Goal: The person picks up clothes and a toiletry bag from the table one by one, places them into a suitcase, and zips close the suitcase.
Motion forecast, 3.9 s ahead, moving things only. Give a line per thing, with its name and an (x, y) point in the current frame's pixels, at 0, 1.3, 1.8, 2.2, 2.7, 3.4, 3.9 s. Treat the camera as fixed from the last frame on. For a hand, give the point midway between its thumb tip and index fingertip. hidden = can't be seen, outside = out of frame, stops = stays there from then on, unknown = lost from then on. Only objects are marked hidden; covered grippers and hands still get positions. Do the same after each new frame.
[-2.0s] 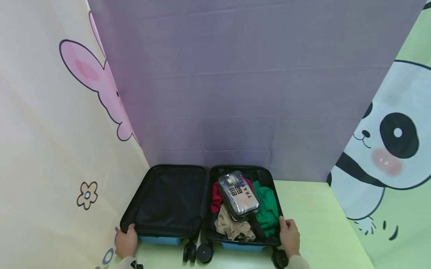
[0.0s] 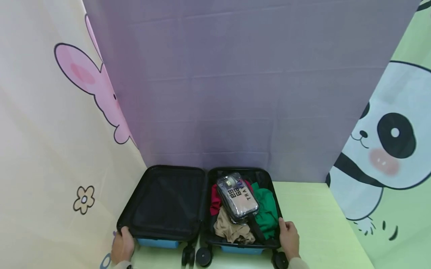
blue hard-shell wheeled suitcase: (203, 209) (204, 207) (204, 205) (205, 204) (208, 202) (214, 202) (224, 202)
left hand: (122, 230) (118, 205) (126, 198) (135, 193) (148, 189) (167, 188) (188, 190)

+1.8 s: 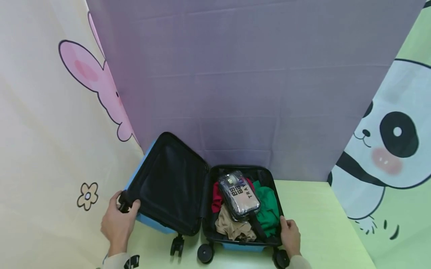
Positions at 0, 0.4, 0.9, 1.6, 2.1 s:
blue hard-shell wheeled suitcase: (206, 203) (207, 202) (210, 200) (215, 200) (226, 200)
left hand: (129, 195) (137, 191) (150, 186) (169, 186) (190, 188)

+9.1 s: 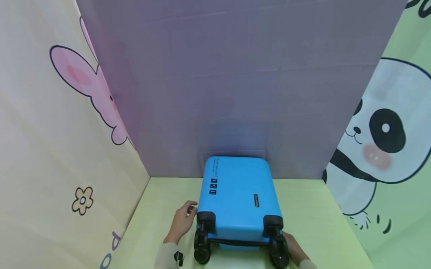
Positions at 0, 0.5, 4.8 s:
left hand: (198, 205) (198, 216) (199, 231)

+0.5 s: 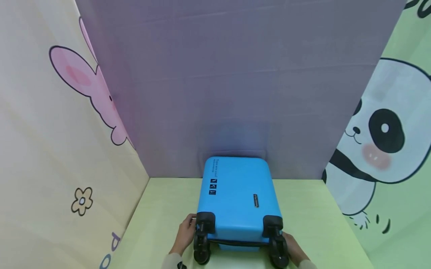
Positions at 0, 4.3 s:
left hand: (198, 217) (198, 231)

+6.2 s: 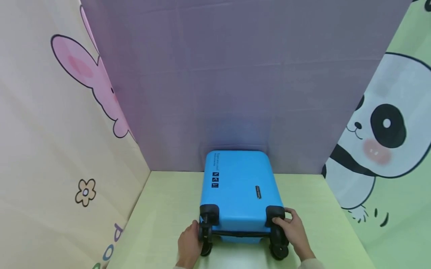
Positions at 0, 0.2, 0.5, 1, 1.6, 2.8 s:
left hand: (200, 230) (201, 235) (205, 239) (227, 244) (226, 241) (233, 242)
right hand: (279, 212) (279, 212) (280, 212) (280, 213) (276, 214) (269, 242)

